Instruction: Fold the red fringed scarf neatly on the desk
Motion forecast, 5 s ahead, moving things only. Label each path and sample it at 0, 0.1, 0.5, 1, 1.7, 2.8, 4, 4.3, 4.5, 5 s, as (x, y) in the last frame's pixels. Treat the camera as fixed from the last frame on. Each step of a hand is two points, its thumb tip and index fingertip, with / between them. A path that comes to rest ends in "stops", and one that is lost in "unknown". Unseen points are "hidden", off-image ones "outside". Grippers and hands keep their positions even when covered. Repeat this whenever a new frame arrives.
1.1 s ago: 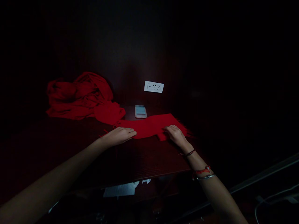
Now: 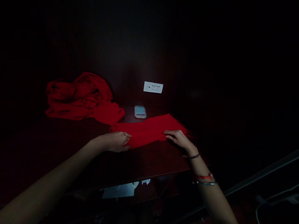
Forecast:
left hand: (129, 146)/(123, 147) (131, 141)/(126, 142) (147, 131)/(148, 126) (150, 144)/(153, 132) (139, 136)/(140, 136) (133, 131)/(131, 128) (148, 128)/(151, 121) (141, 130)/(145, 124) (135, 141)/(141, 134) (122, 142)/(132, 140)
right hand: (167, 137)/(163, 134) (167, 137)/(163, 135) (167, 136)/(164, 136) (166, 137)/(163, 137) (165, 136)/(163, 135) (160, 140)/(156, 138) (159, 140)/(157, 140) (160, 138)/(157, 138) (160, 139)/(157, 139) (151, 143)/(148, 141)

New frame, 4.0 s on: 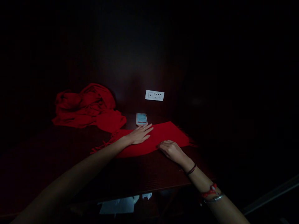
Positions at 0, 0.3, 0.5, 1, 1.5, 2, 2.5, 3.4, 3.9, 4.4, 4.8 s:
left hand: (149, 136)/(152, 128) (142, 138)/(145, 132) (135, 150)/(141, 143) (122, 151)/(132, 149) (118, 151)/(125, 155) (122, 153)/(122, 152) (147, 129)/(147, 126) (148, 121)/(147, 123) (146, 136)/(148, 127) (141, 153)/(144, 144) (131, 148)/(142, 145)
right hand: (160, 149)/(158, 149) (160, 147)/(158, 147) (160, 148)/(157, 148) (151, 153)/(149, 150) (148, 153)/(147, 153) (160, 148)/(154, 145) (165, 132)/(165, 130) (158, 122)/(156, 123) (158, 130)/(156, 124) (164, 147)/(160, 140) (165, 146)/(160, 141)

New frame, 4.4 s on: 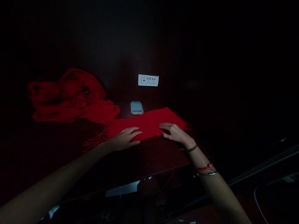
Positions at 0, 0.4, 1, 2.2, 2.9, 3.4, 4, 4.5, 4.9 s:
left hand: (139, 142)/(141, 133) (128, 138)/(139, 134) (130, 139)/(130, 139) (125, 146)/(127, 138) (115, 125)/(114, 123) (112, 125)/(112, 123) (104, 123)/(107, 119) (95, 114)/(96, 113) (101, 132)/(104, 127)
right hand: (162, 134)/(157, 128) (163, 132)/(157, 128) (164, 131)/(162, 132) (156, 130)/(151, 123) (129, 138)/(126, 128) (123, 149)/(109, 146) (117, 133)/(117, 137) (121, 133)/(120, 123) unknown

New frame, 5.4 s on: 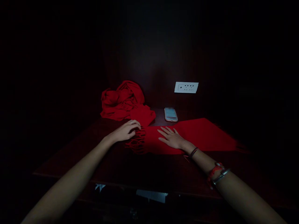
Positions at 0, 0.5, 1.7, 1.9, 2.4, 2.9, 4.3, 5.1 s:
left hand: (133, 131)/(140, 130) (126, 130)/(128, 134) (125, 125)/(131, 127) (136, 130)/(142, 130) (137, 131)/(142, 131) (139, 139)/(145, 140) (134, 135)/(140, 136) (118, 142)/(120, 144)

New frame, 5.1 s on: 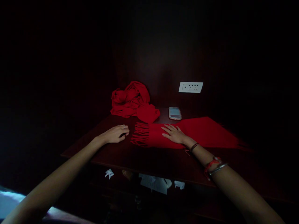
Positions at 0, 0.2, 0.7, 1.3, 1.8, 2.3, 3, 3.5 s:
left hand: (126, 136)/(128, 137) (130, 137)/(137, 135) (123, 136)/(127, 137) (125, 143)/(130, 144) (141, 132)/(146, 131) (143, 127)/(147, 126) (141, 122)/(143, 123) (152, 126)/(155, 125)

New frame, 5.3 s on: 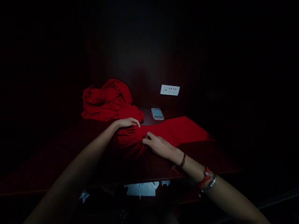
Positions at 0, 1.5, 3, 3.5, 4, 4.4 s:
red fringed scarf: (167, 131) (176, 131) (182, 132) (183, 131) (181, 131) (184, 131)
left hand: (137, 126)/(139, 128) (177, 116)/(177, 117) (188, 116)/(188, 117) (183, 116)/(182, 112) (181, 134)/(177, 126) (180, 134)/(177, 126)
right hand: (146, 145)/(143, 145) (197, 130)/(194, 129) (208, 132)/(206, 132) (209, 133)/(206, 126) (187, 128)/(182, 124) (195, 117)/(190, 114)

